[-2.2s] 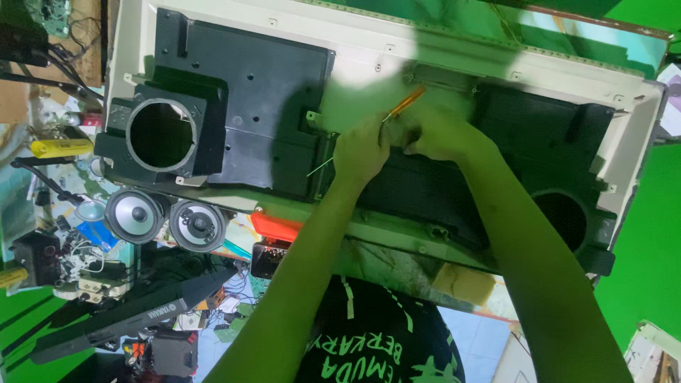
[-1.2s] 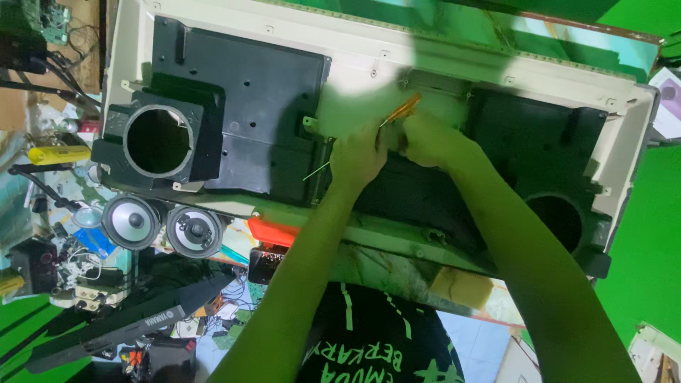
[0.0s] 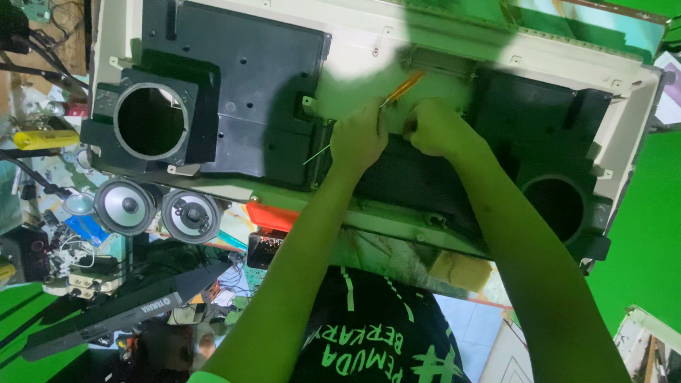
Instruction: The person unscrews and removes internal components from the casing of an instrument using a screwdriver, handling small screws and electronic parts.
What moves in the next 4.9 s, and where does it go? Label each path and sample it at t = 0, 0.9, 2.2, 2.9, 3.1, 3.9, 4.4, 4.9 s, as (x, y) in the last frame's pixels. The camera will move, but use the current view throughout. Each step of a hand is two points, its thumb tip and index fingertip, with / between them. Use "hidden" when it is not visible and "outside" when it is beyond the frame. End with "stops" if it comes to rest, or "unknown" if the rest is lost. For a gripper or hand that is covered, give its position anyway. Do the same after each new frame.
orange-handled screwdriver: (383, 104) (383, 104) (384, 105) (383, 104) (384, 106) (467, 131) (467, 130) (461, 138)
left hand: (381, 115)/(382, 101) (383, 112)/(381, 99) (384, 114)/(383, 101) (384, 111)/(382, 101) (386, 111)/(385, 100) (422, 152)/(428, 134) (412, 145)/(421, 130) (412, 150)/(406, 127)
right hand: (410, 138)/(406, 132) (411, 138)/(414, 130) (410, 134)/(400, 131) (407, 133)/(413, 130) (403, 133)/(406, 127) (471, 132)/(474, 122) (427, 144)/(433, 133) (422, 144)/(424, 136)

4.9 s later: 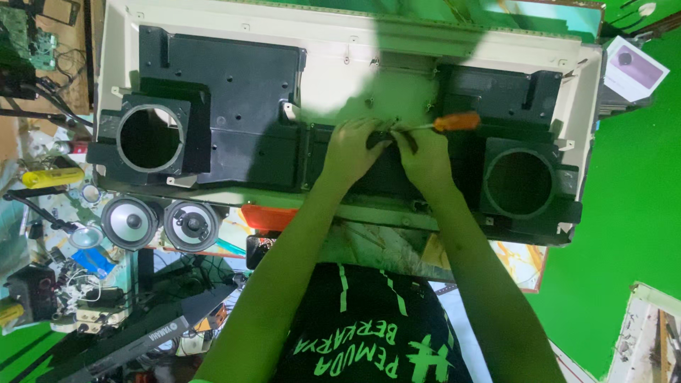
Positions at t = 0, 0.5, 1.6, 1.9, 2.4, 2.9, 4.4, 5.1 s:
orange-handled screwdriver: (430, 127) (458, 138) (402, 130) (399, 125) (402, 119) (408, 123) (406, 126) (391, 124)
left hand: (388, 143)/(380, 123) (385, 141)/(381, 129) (401, 139)/(402, 124) (390, 137)/(398, 121) (396, 132)/(390, 105) (408, 134)/(411, 120) (394, 141)/(403, 121) (393, 130)/(398, 115)
right hand: (396, 136)/(397, 129) (397, 135)/(399, 131) (381, 144)/(384, 143) (413, 141)/(421, 97) (401, 127)/(407, 104) (411, 134)/(413, 99) (399, 136)/(404, 114) (404, 133)/(399, 108)

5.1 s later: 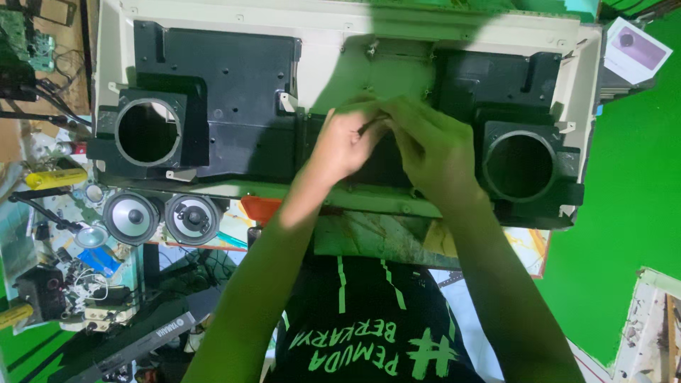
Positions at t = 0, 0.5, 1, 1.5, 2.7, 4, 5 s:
orange-handled screwdriver: (383, 116) (388, 113) (402, 119) (380, 123) (389, 118) (372, 101) (281, 221)
left hand: (386, 123)/(391, 107) (390, 125)/(398, 116) (400, 126)/(408, 117) (375, 136)/(380, 96) (384, 126)/(384, 92) (367, 107)/(372, 90) (304, 240)/(318, 244)
right hand: (395, 123)/(389, 99) (396, 120)/(396, 102) (401, 134)/(397, 108) (380, 127)/(380, 116) (384, 128)/(381, 107) (399, 145)/(412, 103) (335, 267)/(332, 258)

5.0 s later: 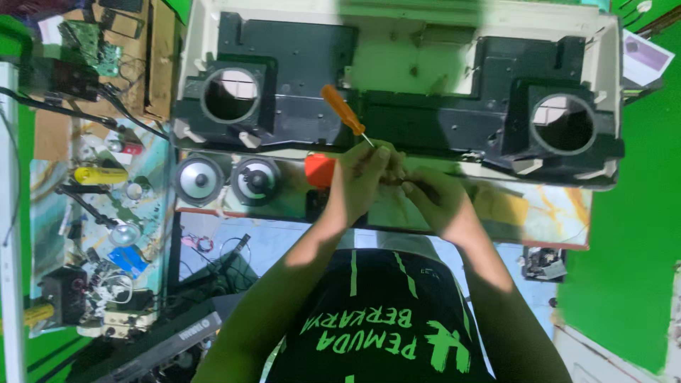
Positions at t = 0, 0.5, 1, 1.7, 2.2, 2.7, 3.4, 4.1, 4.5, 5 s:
orange-handled screwdriver: (364, 136) (293, 198) (306, 197) (318, 192) (326, 188) (339, 183) (454, 134) (453, 99) (432, 90) (423, 85)
left hand: (384, 153)/(396, 158) (313, 215)/(324, 215) (312, 215)/(305, 213) (321, 211)/(314, 201) (330, 208)/(334, 208) (357, 204)/(356, 201) (465, 141)/(460, 139) (457, 107)/(458, 112) (432, 88)/(429, 85) (419, 90)/(415, 82)
right hand: (407, 189)/(403, 182) (333, 245)/(331, 245) (331, 227)/(329, 222) (342, 217)/(335, 211) (335, 217)/(335, 207) (362, 206)/(361, 195) (462, 150)/(456, 143) (477, 109)/(474, 108) (455, 101)/(454, 98) (447, 105)/(446, 102)

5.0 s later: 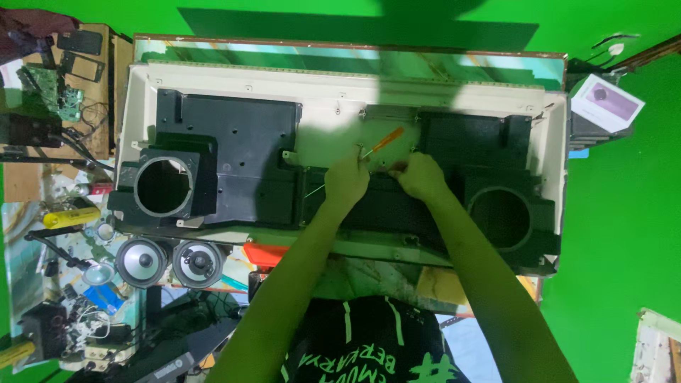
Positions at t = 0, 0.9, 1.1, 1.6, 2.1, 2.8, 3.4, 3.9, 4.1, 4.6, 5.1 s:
left hand: (362, 160)/(359, 150) (363, 160)/(358, 153) (363, 162)/(358, 155) (362, 164)/(360, 158) (365, 161)/(362, 155) (363, 163)/(361, 156) (363, 165)/(361, 156) (366, 165)/(362, 159) (366, 167)/(363, 157) (372, 167)/(368, 160) (384, 166)/(371, 166)

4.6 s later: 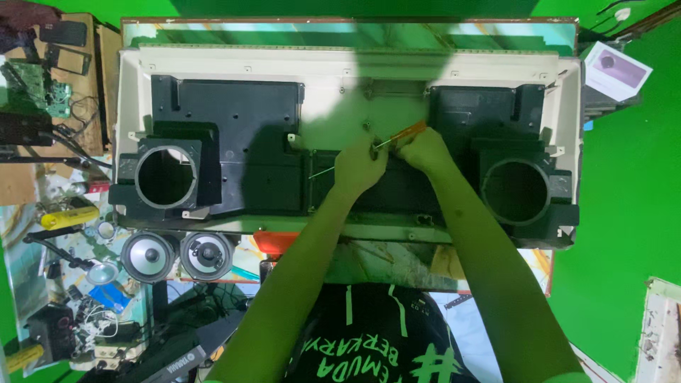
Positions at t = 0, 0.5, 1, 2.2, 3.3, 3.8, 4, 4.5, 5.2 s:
orange-handled screwdriver: (379, 147) (383, 143) (385, 139) (386, 140) (389, 138) (431, 128) (471, 145) (495, 161) (484, 141)
left hand: (383, 148)/(378, 141) (396, 146)/(382, 148) (391, 138)/(381, 139) (393, 143)/(385, 141) (391, 140)/(386, 141) (421, 141)/(425, 138) (464, 159)/(476, 152) (396, 151)/(379, 142) (403, 151)/(384, 146)
right hand: (396, 147)/(404, 142) (398, 148)/(407, 146) (403, 150)/(412, 146) (407, 150)/(413, 146) (408, 151)/(413, 146) (408, 181)/(406, 166) (417, 181)/(417, 169) (432, 151)/(426, 142) (421, 147)/(422, 142)

